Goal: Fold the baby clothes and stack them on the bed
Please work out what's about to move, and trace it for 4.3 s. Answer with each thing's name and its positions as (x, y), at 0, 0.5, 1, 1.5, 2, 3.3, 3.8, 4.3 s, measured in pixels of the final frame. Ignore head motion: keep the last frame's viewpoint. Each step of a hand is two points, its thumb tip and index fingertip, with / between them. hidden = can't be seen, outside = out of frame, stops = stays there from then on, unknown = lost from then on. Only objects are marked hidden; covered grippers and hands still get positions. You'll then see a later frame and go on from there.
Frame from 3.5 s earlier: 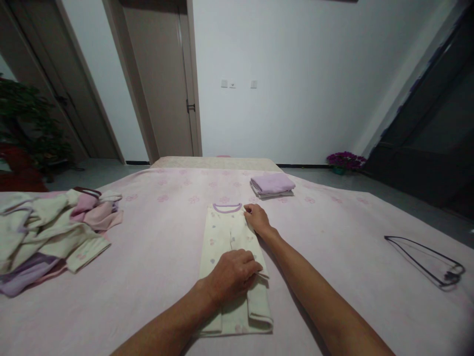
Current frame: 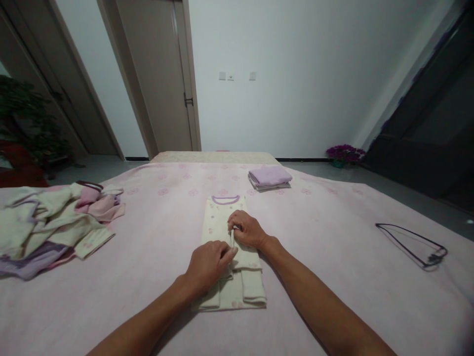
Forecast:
left hand: (233, 250)/(226, 262) (222, 255)/(220, 264) (228, 257)/(221, 268) (229, 264)/(221, 270) (241, 270)/(241, 265) (240, 264)/(244, 263) stops
right hand: (239, 230)/(231, 231) (239, 221)/(236, 212) (241, 218)/(238, 211) (246, 215)/(241, 208) (249, 210)/(245, 199) (252, 196)/(246, 189) (244, 200)/(244, 197) (246, 193)/(245, 190)

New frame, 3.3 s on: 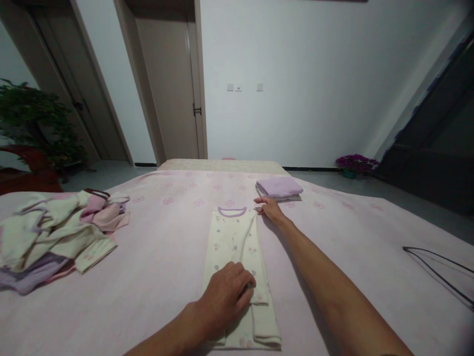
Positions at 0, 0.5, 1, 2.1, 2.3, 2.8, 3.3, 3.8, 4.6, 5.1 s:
left hand: (248, 291)/(252, 289) (249, 290)/(253, 289) (249, 290)/(253, 289) (245, 281)/(251, 284) (234, 266)/(239, 269) (224, 300)/(234, 297) (234, 308)/(238, 295) (236, 294)/(241, 285) (238, 290)/(242, 284) (244, 291)/(240, 292)
right hand: (260, 209)/(254, 201) (251, 212)/(251, 210) (254, 206)/(252, 202) (256, 211)/(252, 208) (260, 220)/(255, 215) (272, 305)/(258, 305) (263, 299)/(256, 299) (262, 279)/(262, 289) (259, 294)/(261, 294) (260, 292)/(261, 292)

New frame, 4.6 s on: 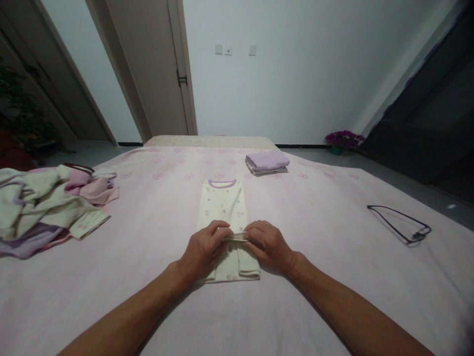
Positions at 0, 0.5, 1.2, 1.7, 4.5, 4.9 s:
left hand: (227, 241)/(230, 236) (231, 241)/(228, 242) (229, 240)/(231, 237) (231, 243)/(232, 241) (223, 216)/(225, 221) (226, 204)/(225, 203)
right hand: (244, 242)/(246, 243) (245, 241)/(246, 242) (246, 240)/(244, 239) (247, 246)/(243, 248) (241, 185)/(240, 180) (242, 184)/(241, 179)

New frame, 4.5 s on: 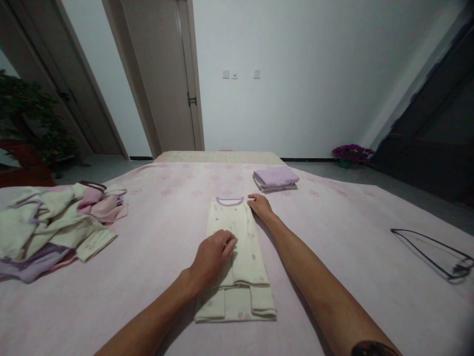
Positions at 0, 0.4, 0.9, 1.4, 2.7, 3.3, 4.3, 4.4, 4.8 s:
left hand: (233, 241)/(234, 246) (235, 226)/(233, 223) (226, 224)/(226, 225) (257, 250)/(253, 229) (218, 295)/(227, 283) (222, 296)/(237, 293) (226, 294)/(237, 288) (222, 282)/(232, 277) (202, 266)/(215, 267)
right hand: (249, 203)/(248, 197) (250, 202)/(249, 196) (249, 204)/(248, 198) (247, 204)/(246, 202) (239, 270)/(229, 248) (242, 286)/(231, 258) (245, 268)/(236, 256) (250, 255)/(243, 247) (265, 251)/(251, 244)

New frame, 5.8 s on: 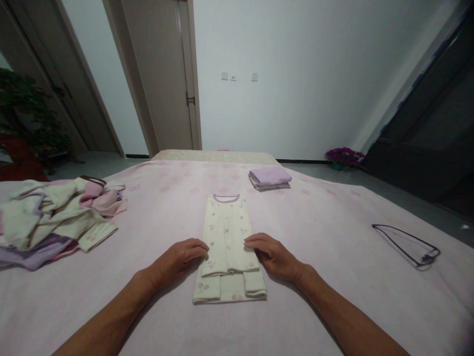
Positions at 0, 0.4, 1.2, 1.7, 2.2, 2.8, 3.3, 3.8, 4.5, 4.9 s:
cream patterned baby shirt with purple collar: (229, 245) (229, 246) (230, 246) (228, 232) (227, 231) (227, 232) (228, 231) (228, 227) (229, 246) (228, 237)
left hand: (202, 257)/(210, 261) (202, 259)/(213, 257) (207, 258)/(214, 256) (207, 232)/(203, 243) (206, 232)/(204, 214) (196, 243)/(207, 225) (199, 259)/(209, 228) (205, 237)/(213, 229) (206, 278)/(218, 248) (199, 253)/(207, 244)
right hand: (257, 252)/(245, 247) (255, 257)/(243, 249) (253, 262)/(241, 254) (248, 231)/(245, 231) (251, 230)/(251, 213) (256, 234)/(247, 222) (259, 251)/(248, 225) (253, 240)/(245, 221) (253, 249)/(244, 235) (255, 239)/(247, 233)

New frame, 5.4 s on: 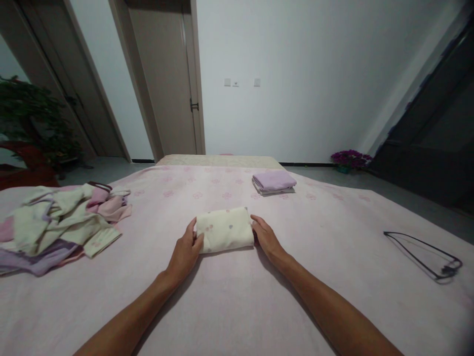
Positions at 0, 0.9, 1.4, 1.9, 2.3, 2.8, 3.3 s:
cream patterned baby shirt with purple collar: (224, 230) (224, 233) (228, 235) (231, 236) (229, 235) (227, 235) (228, 215)
left hand: (202, 234)/(198, 220) (202, 234)/(197, 240) (204, 229)/(202, 224) (227, 241)/(230, 226) (215, 229)/(212, 217) (219, 225)/(212, 215) (216, 211)/(213, 202)

